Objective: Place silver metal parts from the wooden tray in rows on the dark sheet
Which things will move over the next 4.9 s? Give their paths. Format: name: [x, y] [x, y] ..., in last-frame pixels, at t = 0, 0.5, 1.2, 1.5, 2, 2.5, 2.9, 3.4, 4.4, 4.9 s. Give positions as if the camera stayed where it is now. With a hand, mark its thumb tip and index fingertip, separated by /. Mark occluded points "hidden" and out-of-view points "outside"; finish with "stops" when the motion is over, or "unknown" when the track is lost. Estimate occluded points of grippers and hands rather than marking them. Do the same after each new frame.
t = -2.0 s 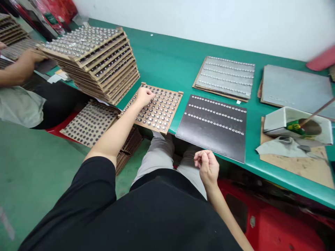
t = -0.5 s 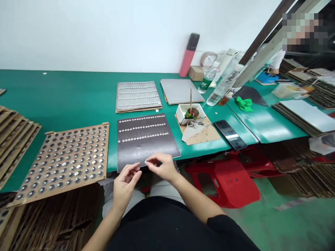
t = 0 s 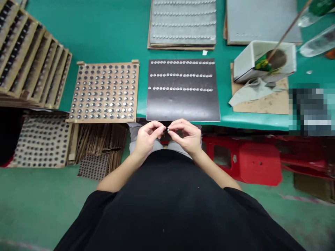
small round silver part: [168, 130] [168, 131] [168, 136] [167, 137] [168, 141] [167, 143] [158, 140] [97, 73] hidden hidden
small round silver part: [211, 90] [211, 90] [211, 90] [211, 90] [211, 90] [211, 90] [211, 90] [211, 90] [211, 88] [172, 131]
left hand: [165, 125]/[163, 130] [171, 130]/[166, 135] [172, 134]/[166, 139] [172, 135]/[166, 140] [172, 139]/[165, 143] [173, 141]/[165, 145] [164, 138]/[157, 141] [90, 59]/[90, 59] [173, 135]/[170, 138] [171, 129]/[168, 134]
right hand: [169, 130]/[167, 131] [168, 132]/[166, 133] [175, 126]/[174, 133] [170, 138]/[170, 135] [175, 135]/[173, 139] [170, 137]/[174, 143] [177, 133]/[174, 142] [176, 132]/[174, 139] [209, 87]/[212, 90] [173, 132]/[171, 135]

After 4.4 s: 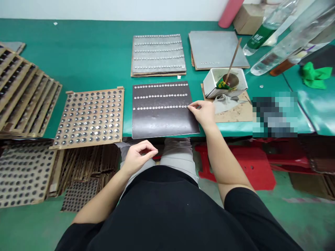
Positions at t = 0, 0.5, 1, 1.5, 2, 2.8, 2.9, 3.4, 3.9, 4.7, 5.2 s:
small round silver part: [188, 106] [155, 149] [151, 151] [156, 156] [157, 155] [154, 159] [154, 159] [148, 154] [75, 103] hidden hidden
small round silver part: [185, 106] [185, 106] [185, 106] [185, 106] [185, 106] [185, 106] [185, 106] [185, 106] [185, 106] [183, 107] [160, 144]
left hand: [158, 152]/[155, 156] [153, 148]/[152, 153] [151, 148]/[150, 154] [158, 155]/[156, 160] [158, 153]/[156, 158] [157, 158]/[154, 163] [158, 159]/[154, 163] [152, 153]/[148, 156] [80, 103]/[75, 105] [150, 147]/[144, 157] [157, 151]/[156, 149]
right hand: [186, 105]/[189, 108] [156, 150]/[154, 153] [154, 149]/[152, 150] [160, 147]/[160, 153] [158, 155]/[159, 156] [154, 155]/[158, 158] [155, 155]/[160, 160] [160, 153]/[160, 158] [163, 148]/[165, 156] [183, 107]/[186, 107] [161, 145]/[159, 147]

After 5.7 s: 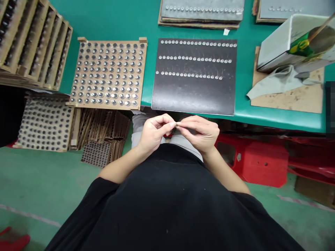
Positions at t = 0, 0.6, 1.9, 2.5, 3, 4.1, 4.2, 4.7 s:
small round silver part: [176, 125] [181, 130] [179, 133] [175, 130] [85, 58] hidden hidden hidden
small round silver part: [220, 78] [220, 78] [220, 78] [220, 78] [220, 78] [196, 106] [186, 120] [177, 127]
left hand: [180, 124]/[172, 132] [184, 129]/[179, 135] [184, 131]/[178, 136] [181, 130]/[173, 135] [88, 61]/[84, 60] [178, 127]/[174, 129] [180, 123]/[177, 124] [180, 126]/[175, 130]
right hand: [176, 127]/[173, 128] [192, 114]/[188, 125] [180, 128]/[183, 131] [192, 121]/[185, 128] [201, 120]/[198, 131] [197, 106]/[194, 108] [185, 122]/[184, 123] [176, 129]/[174, 130]

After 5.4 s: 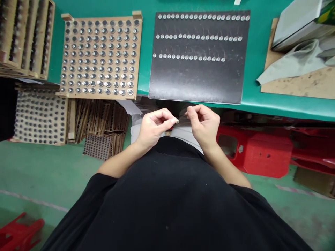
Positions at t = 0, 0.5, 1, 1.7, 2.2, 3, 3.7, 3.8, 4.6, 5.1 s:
small round silver part: [177, 121] [177, 120] [176, 122] [179, 124] [180, 125] [168, 111] [139, 58] [125, 33] hidden hidden
small round silver part: [223, 59] [223, 59] [223, 59] [223, 59] [223, 59] [223, 59] [223, 59] [223, 59] [221, 60] [181, 105]
left hand: [181, 120]/[175, 125] [181, 119]/[174, 123] [180, 121]/[174, 125] [184, 123]/[174, 128] [187, 125]/[175, 130] [172, 111]/[165, 115] [138, 62]/[137, 65] [127, 40]/[124, 42] [171, 88]/[168, 91] [175, 114]/[173, 115]
right hand: [187, 106]/[187, 118] [176, 123]/[182, 127] [175, 124]/[180, 128] [186, 121]/[180, 122] [181, 123]/[185, 129] [176, 112]/[180, 122] [192, 118]/[188, 124] [194, 116]/[190, 121] [218, 63]/[224, 59] [181, 107]/[179, 110]

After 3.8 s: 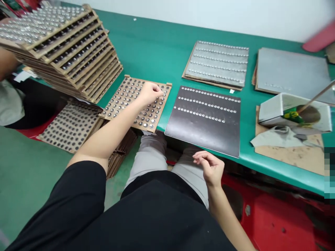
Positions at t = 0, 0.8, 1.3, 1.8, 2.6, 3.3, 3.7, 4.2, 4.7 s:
small round silver part: [224, 121] [224, 121] [193, 148] [185, 154] [186, 156] [185, 159] [186, 160] [183, 156] hidden
left hand: [161, 96]/[160, 97] [187, 134]/[184, 135] [187, 153]/[184, 153] [189, 154]/[180, 157] [189, 156]/[182, 159] [189, 160]/[182, 162] [189, 160]/[182, 162] [187, 156]/[178, 158] unknown
right hand: [200, 158]/[196, 162] [221, 122]/[226, 121] [192, 149]/[189, 150] [184, 155]/[182, 155] [190, 156]/[189, 155] [183, 160]/[186, 154] [186, 160]/[186, 166] [193, 157]/[185, 165] [202, 154]/[198, 160]

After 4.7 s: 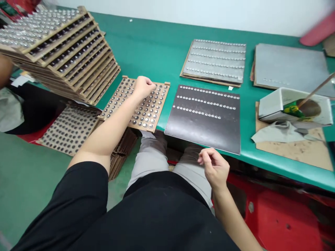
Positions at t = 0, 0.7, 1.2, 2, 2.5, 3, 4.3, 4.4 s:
small round silver part: [219, 117] [220, 117] [198, 141] [187, 149] [189, 154] [189, 155] [179, 140] [172, 124]
right hand: [203, 152]/[199, 158] [219, 119]/[221, 117] [200, 140]/[197, 141] [193, 152]/[188, 151] [198, 150]/[194, 157] [188, 155]/[190, 162] [198, 152]/[193, 153] [199, 151]/[194, 152]

